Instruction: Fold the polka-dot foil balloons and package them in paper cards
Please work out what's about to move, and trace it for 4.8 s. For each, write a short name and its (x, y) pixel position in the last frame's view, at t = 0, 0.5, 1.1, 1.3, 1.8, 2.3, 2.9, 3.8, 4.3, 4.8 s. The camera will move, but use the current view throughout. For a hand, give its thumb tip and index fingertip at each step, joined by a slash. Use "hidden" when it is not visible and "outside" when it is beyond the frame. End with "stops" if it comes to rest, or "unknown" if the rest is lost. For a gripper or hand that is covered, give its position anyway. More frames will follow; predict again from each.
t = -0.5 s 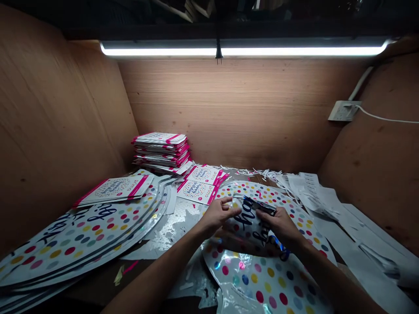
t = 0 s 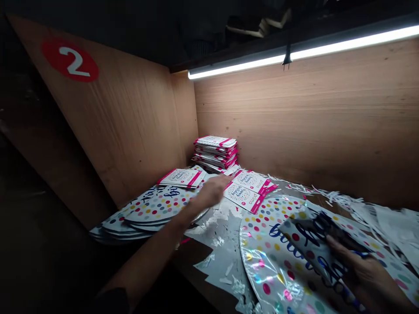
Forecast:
polka-dot foil birthday balloon: (321, 242) (313, 250) (321, 257) (306, 268) (347, 253) (387, 228) (378, 239) hidden hidden hidden
pink and white paper card sleeve: (182, 177) (211, 173) (287, 220) (293, 223) (307, 222) (302, 200) (307, 204) (346, 216) (343, 262) (352, 280)
left hand: (225, 195)/(231, 180) (205, 173)/(207, 172) (315, 212)/(311, 215) (322, 222)/(328, 226) (301, 248)/(331, 210) (293, 221)/(315, 186) (298, 222)/(333, 197) (348, 246)/(321, 186) (338, 234)/(335, 233) (335, 239)/(320, 242)
right hand: (329, 244)/(321, 239) (326, 257)/(317, 243) (335, 259)/(335, 260) (322, 269)/(332, 273) (363, 251)/(348, 238) (407, 227)/(406, 219) (379, 231)/(371, 225) (360, 225)/(347, 213) (355, 229)/(349, 219) (342, 233)/(334, 231)

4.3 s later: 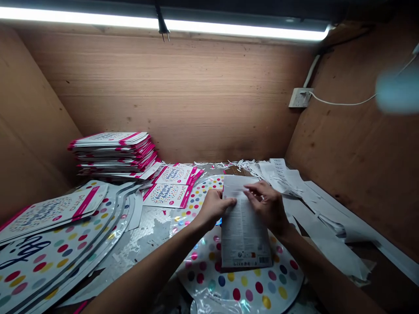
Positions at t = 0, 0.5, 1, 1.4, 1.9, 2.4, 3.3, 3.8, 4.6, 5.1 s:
pink and white paper card sleeve: (244, 222) (250, 232) (255, 230) (255, 227) (257, 231) (236, 222) (235, 263) (226, 257) (231, 266) hidden
left hand: (239, 201)/(239, 199) (240, 205)/(232, 213) (241, 209)/(242, 215) (241, 209)/(243, 213) (241, 210)/(241, 215) (229, 208)/(227, 196) (225, 225)/(230, 215) (228, 246)/(216, 205) (231, 267)/(243, 214) unknown
right hand: (248, 191)/(244, 185) (243, 198)/(238, 199) (244, 200)/(239, 202) (247, 196)/(245, 199) (244, 200)/(244, 202) (284, 180)/(281, 176) (241, 214)/(235, 217) (240, 241)/(235, 219) (262, 232)/(254, 228) (258, 281)/(244, 275)

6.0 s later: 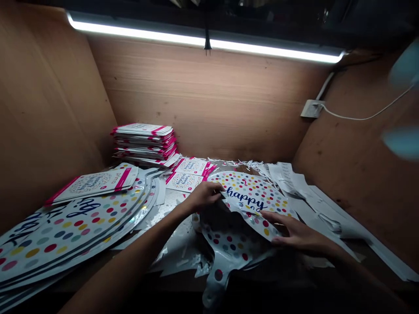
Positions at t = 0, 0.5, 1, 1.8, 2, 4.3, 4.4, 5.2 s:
polka-dot foil birthday balloon: (249, 202) (250, 198) (245, 196) (246, 194) (244, 191) (235, 216) (239, 210) (241, 209)
left hand: (220, 196)/(225, 195) (199, 208)/(210, 209) (206, 183)/(199, 193) (237, 208)/(235, 192) (247, 206)/(246, 190) unknown
right hand: (270, 233)/(260, 214) (285, 255)/(267, 218) (277, 202)/(278, 211) (277, 216)/(273, 207) (282, 202)/(274, 198) (263, 226)/(266, 231) (261, 217)/(261, 218) (253, 218)/(251, 197)

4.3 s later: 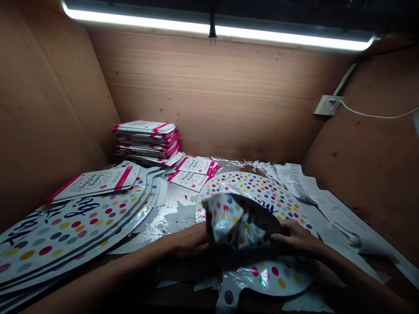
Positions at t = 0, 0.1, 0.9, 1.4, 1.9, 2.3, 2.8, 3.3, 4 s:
polka-dot foil birthday balloon: (239, 222) (243, 216) (245, 215) (248, 214) (246, 198) (237, 208) (232, 205) (238, 204) (247, 211)
right hand: (271, 237)/(273, 242) (269, 226)/(268, 226) (260, 227)/(257, 202) (253, 204)/(258, 190) (265, 199)/(258, 193) (258, 215)/(253, 220) (250, 203)/(255, 210) (248, 202)/(253, 207) (262, 199)/(254, 193)

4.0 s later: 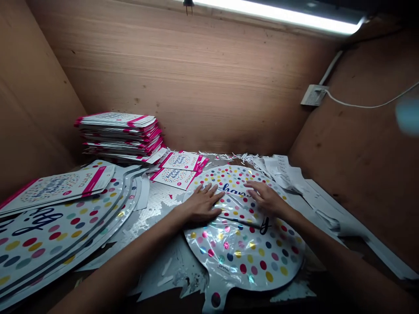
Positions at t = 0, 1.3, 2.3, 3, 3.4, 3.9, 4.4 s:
polka-dot foil birthday balloon: (236, 208) (244, 252) (236, 208) (246, 201) (250, 192) (246, 202) (243, 213)
pink and white paper card sleeve: (58, 188) (58, 188) (58, 188) (58, 188) (58, 188) (58, 188) (138, 172)
left hand: (222, 211)/(225, 193) (237, 241)/(250, 227) (229, 216)/(227, 202) (230, 198)/(239, 207) (204, 184)/(211, 173) (120, 193)/(130, 169) (127, 163)/(135, 159)
right hand: (250, 194)/(242, 189) (260, 270)/(241, 259) (246, 210)/(252, 186) (279, 181)/(251, 179) (254, 189)/(251, 187) unknown

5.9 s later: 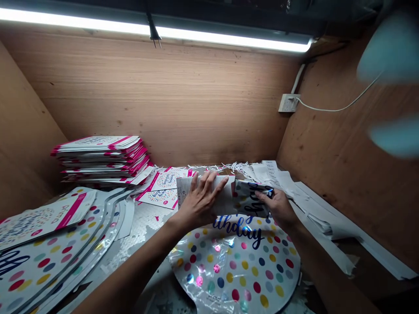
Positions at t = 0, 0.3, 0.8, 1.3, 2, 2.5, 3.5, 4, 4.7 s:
pink and white paper card sleeve: (206, 195) (214, 201) (219, 201) (227, 228) (227, 221) (227, 221) (218, 215) (220, 213) (222, 211)
left hand: (215, 213)/(227, 179) (222, 216)/(238, 185) (230, 218)/(240, 186) (231, 197)/(229, 190) (228, 194)/(228, 203) (229, 195)/(226, 207) (218, 195)/(220, 194) (223, 194)/(226, 200) (223, 194)/(220, 204)
right hand: (257, 191)/(254, 187) (249, 196)/(245, 193) (248, 206)/(243, 201) (247, 204)/(244, 196) (232, 190)/(228, 189) (232, 189)/(229, 189) (258, 180)/(258, 184) (229, 189)/(222, 187) (240, 183)/(240, 185)

